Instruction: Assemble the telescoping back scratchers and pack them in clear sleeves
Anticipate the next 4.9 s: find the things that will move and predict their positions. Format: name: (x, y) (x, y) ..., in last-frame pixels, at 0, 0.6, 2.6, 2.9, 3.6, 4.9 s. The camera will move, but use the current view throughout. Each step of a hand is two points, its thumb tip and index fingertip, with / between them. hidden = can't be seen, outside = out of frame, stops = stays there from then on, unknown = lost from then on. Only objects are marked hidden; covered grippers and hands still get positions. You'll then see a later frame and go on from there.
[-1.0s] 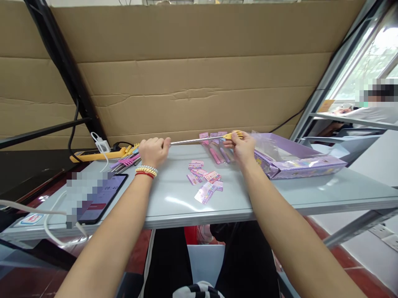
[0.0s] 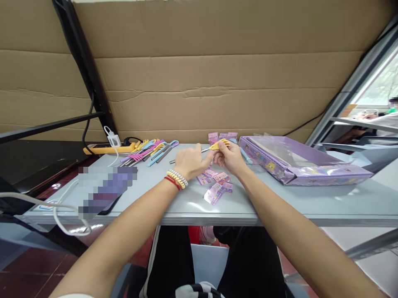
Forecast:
telescoping back scratcher with yellow claw: (204, 151) (220, 147) (228, 148) (226, 147) (232, 145) (236, 144)
yellow handle grip: hidden hidden hidden hidden (193, 140) (200, 152)
left hand: (213, 152)/(201, 154) (188, 149)/(188, 144) (150, 139)/(137, 137) unknown
right hand: (217, 142)/(216, 148) (221, 137)/(216, 145) (224, 139)/(220, 150) (222, 139)/(218, 150) (228, 137)/(223, 146) (235, 134)/(229, 144)

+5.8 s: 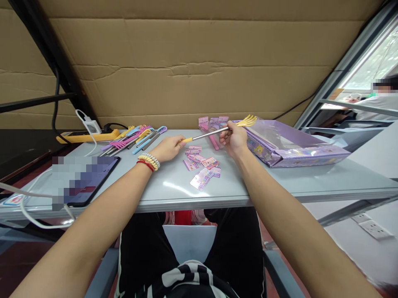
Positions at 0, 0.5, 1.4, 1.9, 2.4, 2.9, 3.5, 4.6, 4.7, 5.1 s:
telescoping back scratcher with yellow claw: (223, 129) (222, 130) (239, 132) (216, 121) (217, 131) (212, 131) (191, 127) (165, 124) (171, 124) (198, 130)
yellow handle grip: (182, 142) (183, 145) (207, 146) (191, 142) (195, 149) (187, 143) (178, 155) (170, 154) (172, 153) (179, 142)
left hand: (185, 143)/(186, 146) (187, 143)/(184, 151) (214, 146)/(205, 157) (198, 138)/(189, 150) (207, 143)/(193, 155) (196, 142)/(190, 151) (198, 157)/(182, 154) (179, 158)/(170, 151) (182, 157)/(173, 150) (189, 142)/(188, 144)
right hand: (227, 117)/(225, 127) (224, 115)/(220, 128) (253, 112)/(242, 134) (236, 93)/(229, 113) (243, 101)/(230, 125) (237, 109)/(223, 125) (200, 84)/(197, 112) (159, 88)/(166, 113) (168, 87)/(172, 112) (215, 118)/(209, 123)

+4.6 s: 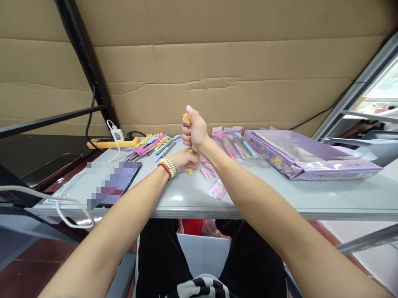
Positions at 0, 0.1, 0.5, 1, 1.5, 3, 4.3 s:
telescoping back scratcher with yellow claw: (188, 135) (194, 135) (216, 140) (219, 149) (218, 134) (239, 136) (218, 136)
yellow handle grip: (190, 162) (193, 161) (197, 151) (197, 152) (172, 136) (177, 139) (185, 141)
left hand: (199, 166)/(190, 159) (202, 165)/(193, 159) (207, 151)/(206, 153) (205, 153)/(206, 153) (181, 136)/(183, 137) (190, 140)/(192, 139) (194, 140)/(194, 143)
right hand: (187, 103)/(190, 125) (194, 103)/(196, 124) (233, 129)/(227, 134) (222, 144)/(225, 145) (249, 129)/(249, 132) (288, 121)/(269, 126) (238, 129)/(234, 139)

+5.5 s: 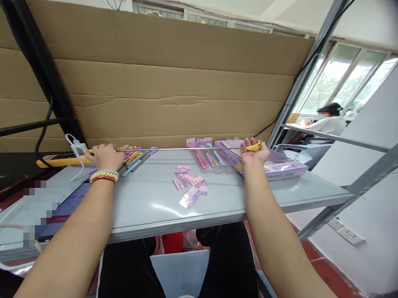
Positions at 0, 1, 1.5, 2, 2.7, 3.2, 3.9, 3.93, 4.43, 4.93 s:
telescoping back scratcher with yellow claw: (187, 149) (194, 157) (199, 133) (232, 119) (174, 150) (178, 155) (184, 157) (183, 157) (187, 151) (190, 152)
yellow handle grip: (101, 151) (180, 168) (165, 158) (144, 153) (154, 155) (158, 158) (164, 162) (163, 162) (169, 159) (172, 161)
left hand: (125, 147)/(117, 152) (188, 163)/(189, 168) (175, 156)/(170, 161) (149, 150)/(149, 156) (162, 154)/(160, 156) (164, 159)/(166, 157) (176, 162)/(174, 162) (175, 161)/(174, 162) (172, 161)/(170, 164) (176, 163)/(174, 168)
right hand: (262, 143)/(259, 143) (202, 137)/(201, 149) (229, 100)/(231, 106) unknown

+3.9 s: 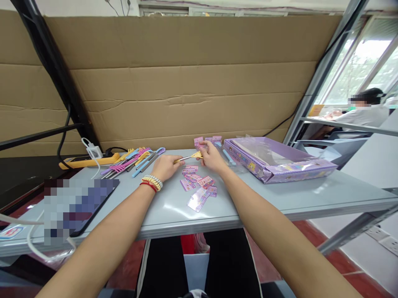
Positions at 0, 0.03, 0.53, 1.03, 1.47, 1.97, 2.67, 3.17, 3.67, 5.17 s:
telescoping back scratcher with yellow claw: (191, 156) (191, 157) (194, 150) (198, 152) (192, 154) (194, 169) (193, 167) (191, 161) (169, 132) (198, 152)
yellow handle grip: (171, 162) (171, 162) (176, 159) (179, 161) (177, 165) (178, 171) (177, 171) (176, 167) (166, 157) (206, 178)
clear plastic sleeve: hidden hidden hidden hidden hidden hidden hidden (273, 118) (191, 139) (176, 154)
left hand: (183, 161)/(182, 162) (182, 161)/(182, 161) (179, 160)/(177, 164) (183, 163)/(181, 168) (181, 166)/(178, 168) (179, 174)/(177, 174) (180, 173)/(176, 174) (180, 168)/(177, 171) (171, 150)/(170, 154) (183, 154)/(182, 158)
right hand: (198, 148)/(198, 146) (198, 149)/(197, 146) (199, 144)/(203, 145) (187, 159)/(188, 159) (185, 164)/(187, 166) (248, 147)/(251, 145) (269, 159)/(273, 156) (271, 138)/(269, 138) (192, 151)/(195, 141) (185, 162)/(199, 158)

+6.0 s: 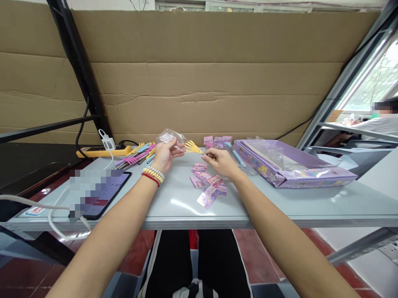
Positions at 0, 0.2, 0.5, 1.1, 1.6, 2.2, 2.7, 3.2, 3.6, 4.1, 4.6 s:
telescoping back scratcher with yellow claw: (202, 153) (201, 154) (202, 152) (202, 154) (198, 150) (186, 144) (175, 143) (177, 139) (178, 139) (187, 147) (179, 145)
yellow handle grip: (218, 161) (218, 162) (219, 161) (219, 163) (213, 162) (202, 156) (195, 152) (193, 153) (191, 153) (193, 162) (187, 156)
clear plastic sleeve: (171, 139) (175, 139) (170, 139) (176, 140) (184, 140) (165, 128) (156, 134) (176, 138) (178, 140) (188, 149) (181, 147)
left hand: (178, 135)/(178, 143) (185, 139)/(183, 146) (175, 135)/(175, 142) (184, 140)/(184, 145) (194, 143)/(191, 144) (201, 152)/(197, 153) (176, 133)/(175, 139) (195, 146)/(194, 152) (193, 148)/(193, 153) (198, 156)/(197, 163) (189, 152)/(190, 156)
right hand: (202, 157)/(205, 161) (202, 157)/(204, 161) (203, 156)/(204, 159) (203, 157)/(205, 161) (198, 155)/(200, 153) (198, 155)/(199, 157) (203, 159)/(206, 151) (197, 161)/(205, 153) (197, 166)/(197, 154) (194, 175)/(192, 152) (195, 179)/(191, 152)

